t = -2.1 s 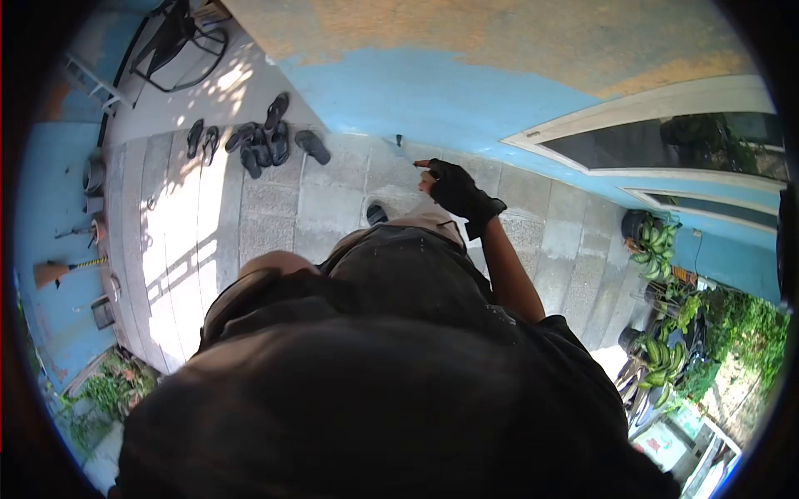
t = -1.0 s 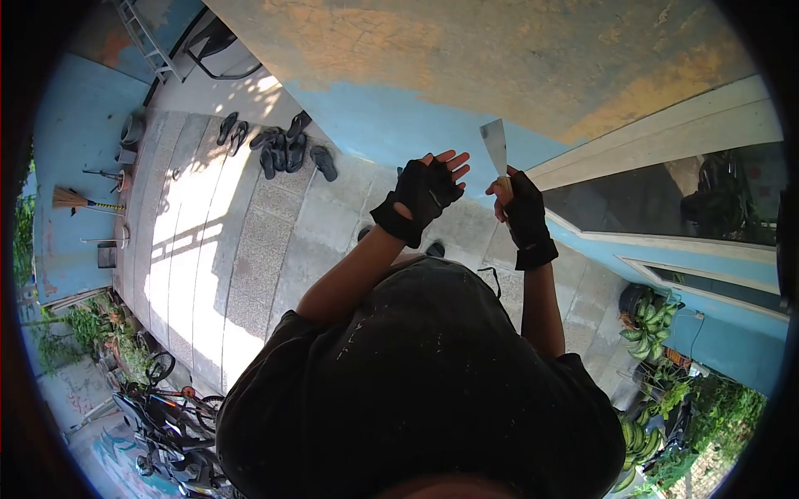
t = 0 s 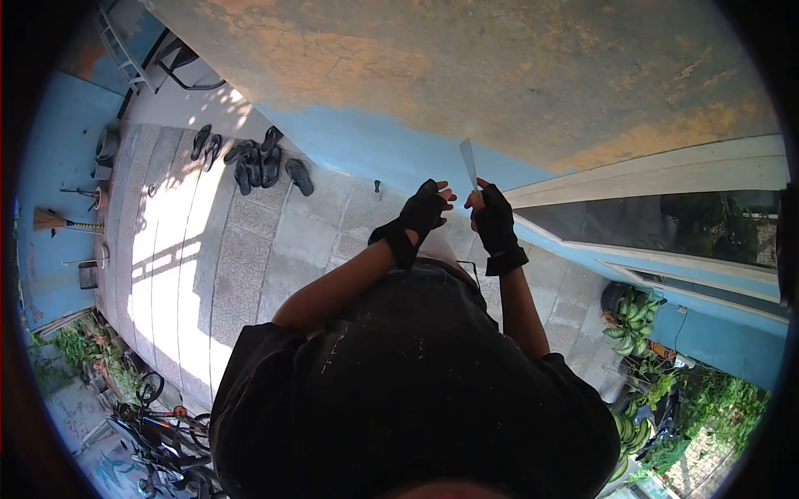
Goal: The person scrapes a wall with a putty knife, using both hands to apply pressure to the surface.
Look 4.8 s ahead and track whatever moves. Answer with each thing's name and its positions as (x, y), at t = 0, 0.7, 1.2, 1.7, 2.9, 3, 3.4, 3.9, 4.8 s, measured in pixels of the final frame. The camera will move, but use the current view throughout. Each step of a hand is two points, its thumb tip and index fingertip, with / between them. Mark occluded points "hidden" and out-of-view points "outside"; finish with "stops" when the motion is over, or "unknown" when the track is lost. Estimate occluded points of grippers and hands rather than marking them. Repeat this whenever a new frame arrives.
metal putty knife: (472, 172) (486, 159) (483, 155) (480, 148) (475, 148) (473, 147) (479, 151) (468, 149) (449, 145)
left hand: (448, 188)/(446, 185) (500, 171)/(482, 157) (496, 163)/(473, 153) (488, 163)/(479, 155) (484, 162)/(474, 152) (483, 163)/(475, 152) (489, 166)/(481, 153) (483, 166)/(475, 155) (466, 164)/(454, 154)
right hand: (471, 195)/(474, 180) (498, 170)/(495, 190) (495, 180)/(489, 189) (492, 171)/(483, 181) (480, 177)/(473, 175) (478, 177)/(472, 174) (484, 180)/(477, 174) (478, 179)/(469, 168) (458, 174)/(450, 165)

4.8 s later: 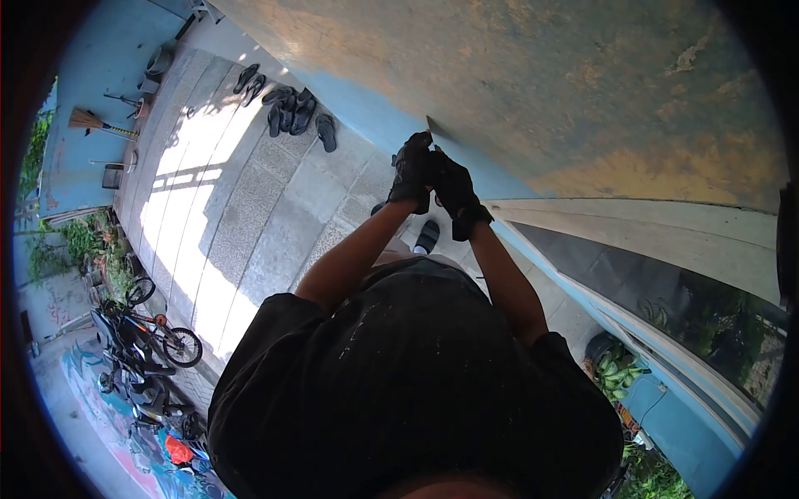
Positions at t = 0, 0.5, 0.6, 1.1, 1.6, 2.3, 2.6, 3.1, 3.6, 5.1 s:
metal putty knife: (431, 135) (424, 132) (431, 141) (440, 150) (401, 133) (378, 135) (402, 126) (422, 143) (465, 151) (451, 145)
left hand: (444, 158)/(435, 145) (432, 144)/(423, 142) (429, 150)/(427, 152) (435, 172)/(435, 164) (408, 164)/(417, 164) (398, 182)/(404, 169) (426, 188)/(427, 178) (440, 178)/(444, 167) (455, 152)/(482, 164) (437, 139)/(448, 165)
right hand: (432, 166)/(428, 155) (420, 163)/(418, 149) (431, 177)/(433, 152) (431, 184)/(439, 157) (386, 166)/(409, 135) (367, 171)/(376, 132) (403, 167)/(411, 125) (434, 181)/(428, 141) (461, 190)/(461, 189) (452, 178)/(459, 187)

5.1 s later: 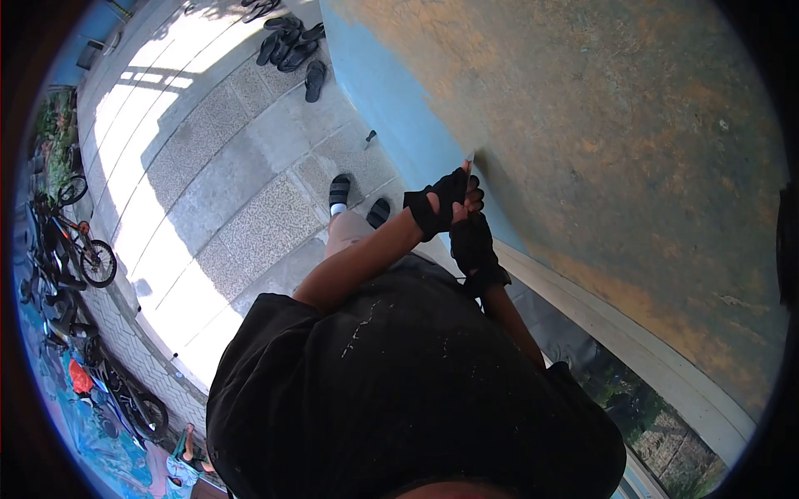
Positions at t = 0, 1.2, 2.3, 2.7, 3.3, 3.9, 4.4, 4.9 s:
metal putty knife: (469, 171) (457, 152) (453, 143) (459, 151) (464, 172) (447, 139) (440, 133) (453, 145)
left hand: (460, 161)/(459, 191) (454, 141)/(450, 172) (444, 136)/(442, 164) (454, 137)/(446, 165) (460, 149)/(454, 179) (443, 128)/(441, 156) (438, 122)/(434, 150) (444, 128)/(440, 159)
right hand: (455, 203)/(455, 211) (448, 183)/(444, 197) (441, 176)/(433, 196) (445, 176)/(438, 194) (444, 194)/(439, 214) (438, 170)/(433, 186) (431, 164)/(424, 183) (435, 170)/(427, 187)

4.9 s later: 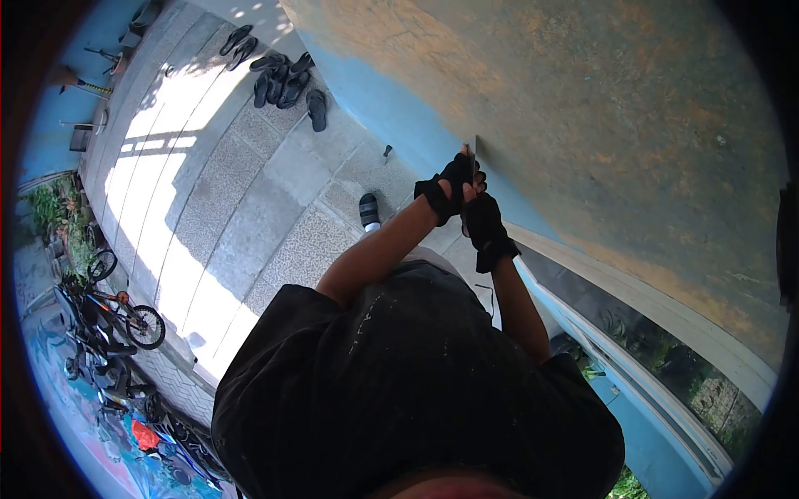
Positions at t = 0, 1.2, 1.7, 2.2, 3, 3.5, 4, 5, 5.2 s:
metal putty knife: (474, 157) (487, 169) (476, 159) (467, 150) (459, 143) (470, 153) (463, 148) (477, 158) (450, 136)
left hand: (462, 142)/(466, 173) (472, 150)/(477, 181) (466, 146)/(472, 177) (459, 141)/(464, 172) (448, 133)/(457, 161) (460, 142)/(464, 171) (456, 138)/(460, 167) (465, 145)/(469, 177) (443, 128)/(451, 153)
right hand: (464, 185)/(459, 202) (477, 197)/(472, 213) (470, 191)/(467, 205) (466, 182)/(465, 196) (460, 174)/(461, 187) (462, 181)/(460, 187) (460, 176)/(459, 192) (469, 188)/(467, 194) (455, 165)/(453, 174)

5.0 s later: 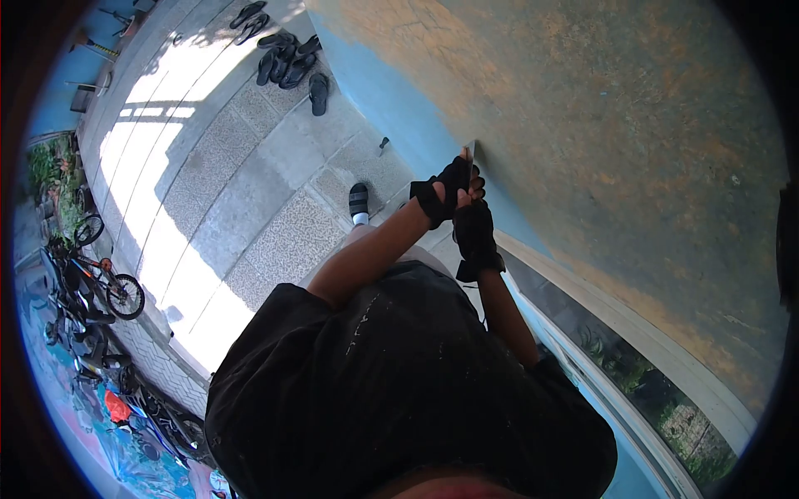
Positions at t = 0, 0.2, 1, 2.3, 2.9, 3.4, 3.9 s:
metal putty knife: (473, 161) (449, 135) (413, 151) (429, 195) (509, 206) (506, 192) (501, 192)
left hand: (463, 146)/(463, 179) (442, 125)/(447, 152) (393, 156)/(401, 155) (373, 198)/(373, 207) (497, 209)/(506, 215) (492, 181)/(519, 206) (493, 178)/(499, 207)
right hand: (461, 190)/(459, 196) (450, 165)/(447, 174) (409, 179)/(409, 180) (410, 223)/(420, 211) (500, 232)/(498, 216) (500, 221)/(496, 220) (491, 219)/(492, 206)

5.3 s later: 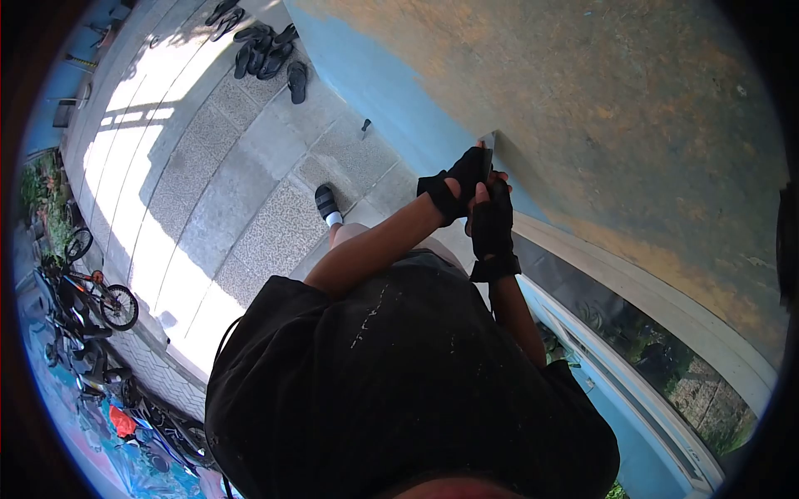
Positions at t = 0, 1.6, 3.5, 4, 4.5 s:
metal putty knife: (488, 156) (487, 150) (464, 135) (475, 143) (479, 145)
left hand: (479, 142)/(491, 172) (482, 145)/(494, 158) (480, 167)/(477, 169) (467, 139)/(471, 163) (467, 136)/(480, 155)
right hand: (480, 183)/(476, 175) (483, 173)/(479, 165) (465, 160)/(466, 150) (470, 171)/(471, 159) (478, 171)/(469, 166)

